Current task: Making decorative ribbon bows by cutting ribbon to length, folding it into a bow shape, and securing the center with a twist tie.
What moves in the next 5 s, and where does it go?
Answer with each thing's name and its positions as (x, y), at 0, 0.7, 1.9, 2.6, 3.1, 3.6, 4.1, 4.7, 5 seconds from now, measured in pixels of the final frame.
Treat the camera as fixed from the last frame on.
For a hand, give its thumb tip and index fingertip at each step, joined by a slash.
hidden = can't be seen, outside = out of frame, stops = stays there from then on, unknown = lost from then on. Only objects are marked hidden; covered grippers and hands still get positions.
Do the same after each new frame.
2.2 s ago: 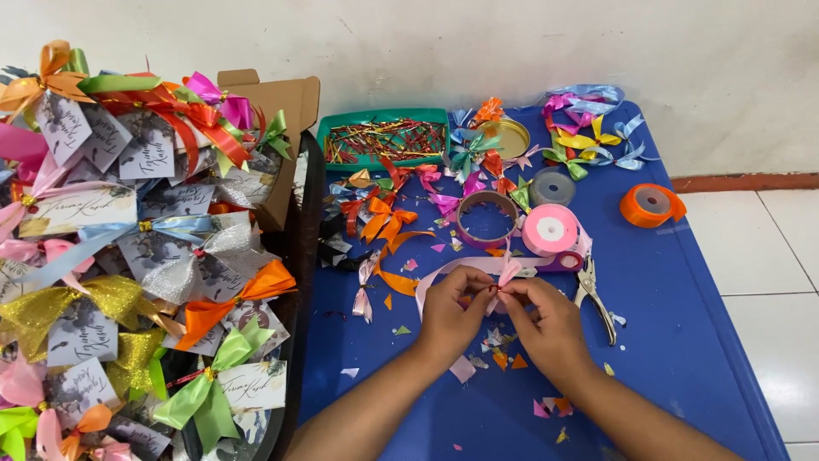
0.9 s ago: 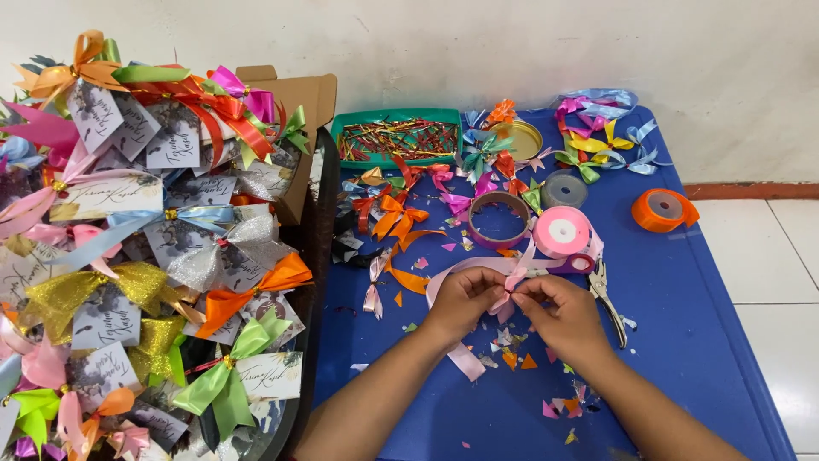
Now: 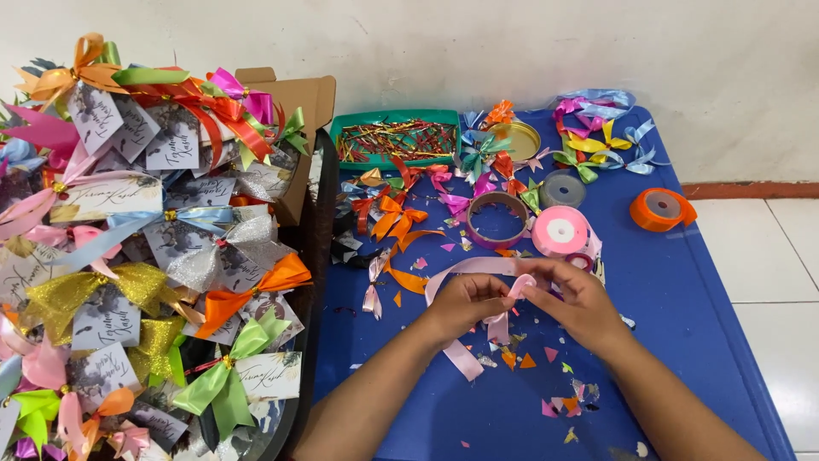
left hand: (514, 306)/(513, 301) (504, 289)/(500, 275) (503, 288)/(501, 275) (505, 309)/(503, 287) (504, 298)/(495, 269) (505, 293)/(498, 276) (499, 292)/(489, 271) (499, 298)/(487, 274) (506, 301)/(496, 282)
right hand: (523, 288)/(516, 265) (524, 284)/(521, 293) (516, 294)/(509, 291) (512, 307)/(504, 292) (541, 278)/(535, 262) (518, 294)/(512, 285) stops

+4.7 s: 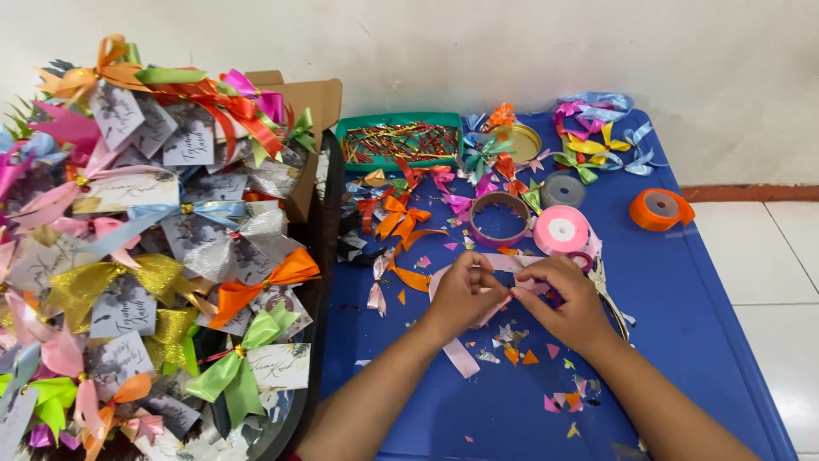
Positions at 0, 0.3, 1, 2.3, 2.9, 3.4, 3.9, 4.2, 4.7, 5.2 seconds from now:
small pink ribbon bow: (511, 293) (509, 292) (515, 298) (514, 291) (512, 292) (515, 298) (539, 327) (532, 311) (516, 290) (514, 299)
left hand: (502, 294)/(490, 270) (509, 295)/(500, 277) (513, 302)/(515, 294) (510, 287)/(503, 266) (508, 288)/(500, 268) (512, 296)/(517, 291) (527, 313)/(533, 319) (517, 298)/(522, 299) (511, 289)/(510, 282) (510, 291)/(518, 288)
right hand: (516, 290)/(516, 279) (519, 284)/(514, 285) (524, 290)/(527, 278) (521, 290)/(516, 287) (517, 290)/(518, 280) (519, 304)/(520, 299) (535, 320)/(532, 313) (529, 299)/(522, 291) (524, 286)/(519, 277) (521, 291)/(516, 286)

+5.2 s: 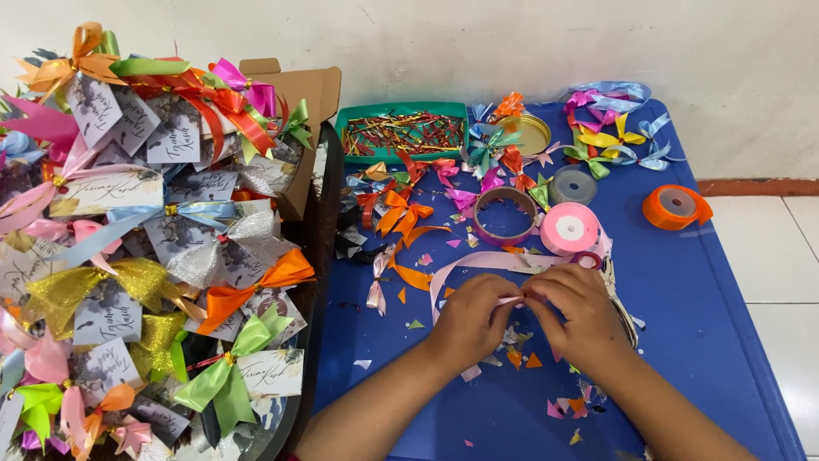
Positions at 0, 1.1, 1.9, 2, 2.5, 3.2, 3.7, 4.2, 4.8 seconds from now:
small pink ribbon bow: (518, 300) (526, 269) (536, 244) (534, 233) (423, 181) (420, 193) stops
purple-handled scissors: (582, 261) (582, 261) (582, 261) (582, 261) (582, 261) (582, 261) (582, 261) (565, 282) (543, 290)
length of pink ribbon: (454, 264) (454, 264) (454, 264) (454, 264) (454, 264) (454, 264) (454, 264) (488, 271) (476, 257)
left hand: (515, 296)/(523, 293) (496, 267)/(475, 249) (474, 255)/(468, 243) (489, 266)/(482, 252) (520, 317)/(515, 323) (529, 338)/(521, 342) (491, 279)/(493, 264) (481, 266)/(482, 262) (466, 248)/(470, 249)
right hand: (526, 294)/(521, 289) (538, 279)/(540, 259) (553, 264)/(572, 240) (551, 257)/(572, 237) (433, 198)/(454, 168) (478, 247)/(475, 240) (503, 309)/(497, 295) (550, 293)/(552, 271) (542, 304)/(541, 283)

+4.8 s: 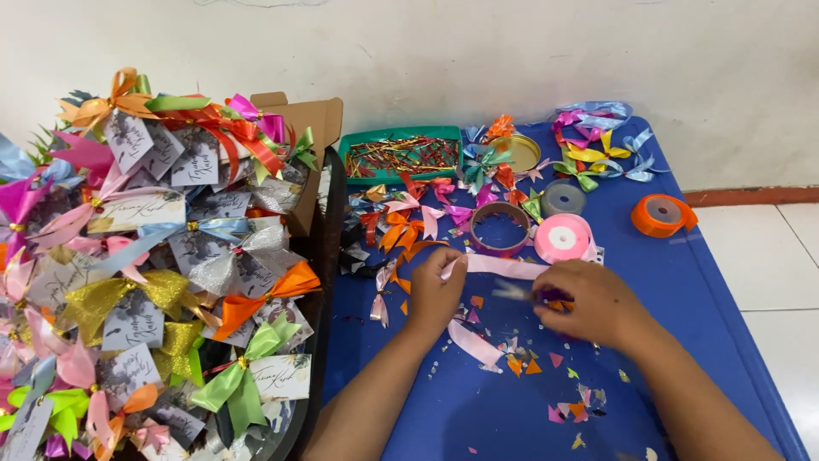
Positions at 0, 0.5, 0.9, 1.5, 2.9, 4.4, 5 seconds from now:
pink ribbon roll: (563, 238) (561, 240) (560, 238) (539, 269) (485, 273) (453, 260) (402, 251)
purple-handled scissors: (537, 297) (508, 344) stops
length of pink ribbon: (468, 262) (466, 259) (474, 266) (458, 269) (529, 278) (512, 282) (565, 246)
left hand: (462, 259)/(466, 260) (453, 256)/(457, 251) (465, 263)/(468, 256) (454, 256)/(435, 234) (477, 271)/(475, 257) (455, 260)/(452, 243) (403, 248)/(395, 232)
right hand: (538, 310)/(536, 291) (562, 262)/(575, 231) (545, 266)/(572, 218) (531, 294)/(558, 244) (523, 276)/(515, 279) (529, 290)/(519, 292) (644, 240)/(645, 224)

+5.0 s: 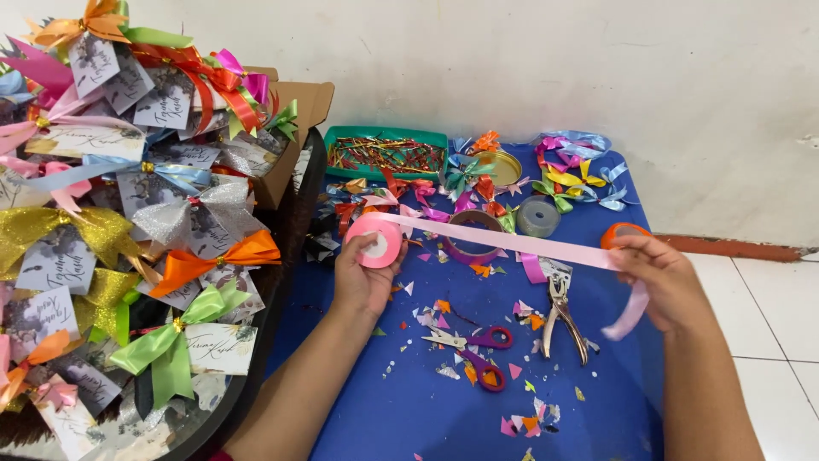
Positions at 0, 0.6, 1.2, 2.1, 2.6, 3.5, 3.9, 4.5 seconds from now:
pink ribbon roll: (374, 242) (399, 254) (396, 252) (421, 266) (444, 284) (405, 258) (421, 266) (428, 278)
purple-handled scissors: (470, 350) (470, 350) (476, 341) (489, 290) (442, 332) (457, 311) (462, 305) (472, 297)
length of pink ribbon: (537, 247) (545, 265) (548, 267) (564, 266) (566, 265) (552, 272) stops
left hand: (375, 235)/(369, 220) (413, 253)/(398, 240) (401, 255)/(393, 239) (419, 261)/(411, 254) (441, 267)/(441, 264) (400, 248)/(395, 233) (415, 266)/(424, 243) (419, 275)/(430, 261)
right hand: (612, 259)/(614, 243) (479, 371)/(480, 336) (504, 350)/(478, 323) (497, 298)/(484, 270) (453, 344)/(434, 309) (472, 310)/(429, 326) (478, 306)/(428, 316) (481, 302)/(443, 304)

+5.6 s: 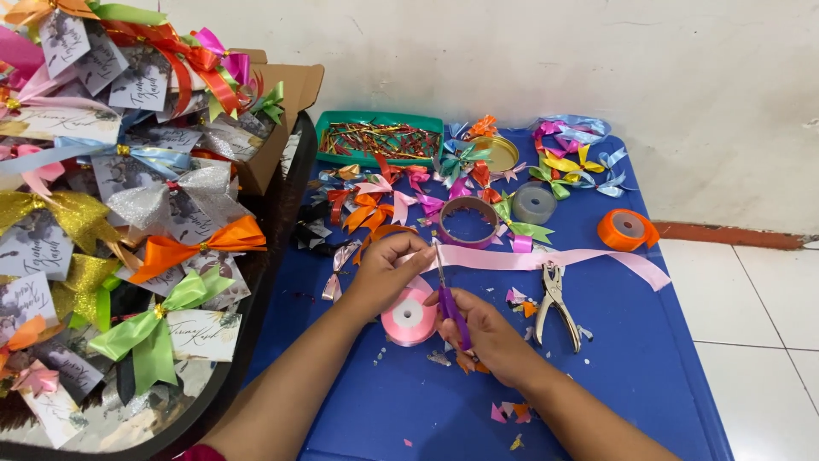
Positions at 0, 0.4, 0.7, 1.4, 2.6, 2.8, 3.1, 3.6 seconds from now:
purple-handled scissors: (447, 295) (452, 294) (458, 287) (459, 284) (462, 294) (462, 294) (457, 300) (457, 300)
length of pink ribbon: (544, 259) (545, 259) (547, 257) (544, 258) (514, 272) stops
left hand: (433, 251)/(432, 263) (429, 250)/(426, 262) (429, 250)/(432, 259) (430, 251)/(436, 250) (432, 269)/(425, 278) stops
right hand: (447, 313)/(423, 305) (450, 307)/(428, 304) (461, 301)/(435, 300) (461, 301)/(438, 297) (503, 313)/(439, 322) (507, 312)/(443, 325) (487, 317)/(439, 326) (491, 319)/(444, 331)

